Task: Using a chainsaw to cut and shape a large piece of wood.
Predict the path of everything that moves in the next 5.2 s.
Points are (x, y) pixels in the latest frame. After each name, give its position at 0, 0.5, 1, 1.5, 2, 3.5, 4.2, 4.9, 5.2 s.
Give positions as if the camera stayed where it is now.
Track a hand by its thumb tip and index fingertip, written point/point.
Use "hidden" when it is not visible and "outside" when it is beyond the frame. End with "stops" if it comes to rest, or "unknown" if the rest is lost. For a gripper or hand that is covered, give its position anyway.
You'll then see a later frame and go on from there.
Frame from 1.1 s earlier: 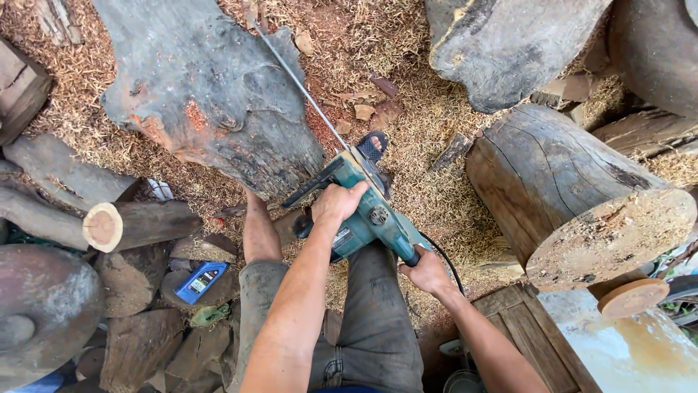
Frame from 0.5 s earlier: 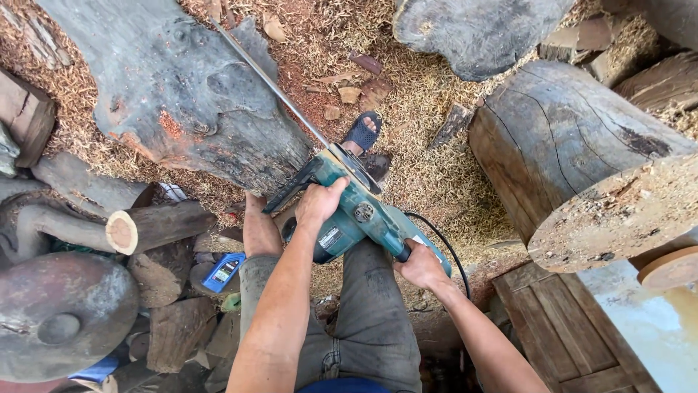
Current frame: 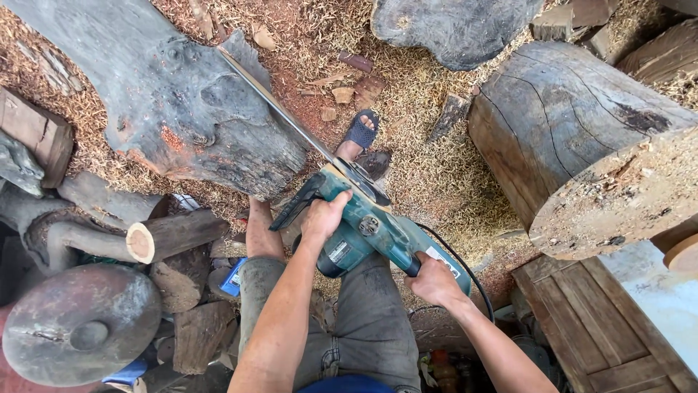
teal electric chainsaw: (353, 213) (351, 228) (348, 239) (327, 212) (322, 212) (327, 211) (320, 200) stops
left hand: (350, 192)/(326, 204) (350, 205)/(336, 236) (346, 214)/(333, 246) (321, 189)/(310, 219) (318, 188)/(306, 218) (317, 186)/(310, 214) (301, 205)/(296, 195) (297, 210)/(294, 202) (298, 211)/(293, 204)
right hand: (412, 284)/(413, 260) (409, 312)/(414, 283) (399, 325)/(414, 295) (370, 287)/(387, 267) (366, 286)/(385, 266) (358, 290)/(389, 265) (369, 270)/(379, 249) (367, 275)/(378, 251) (368, 276)/(378, 257)

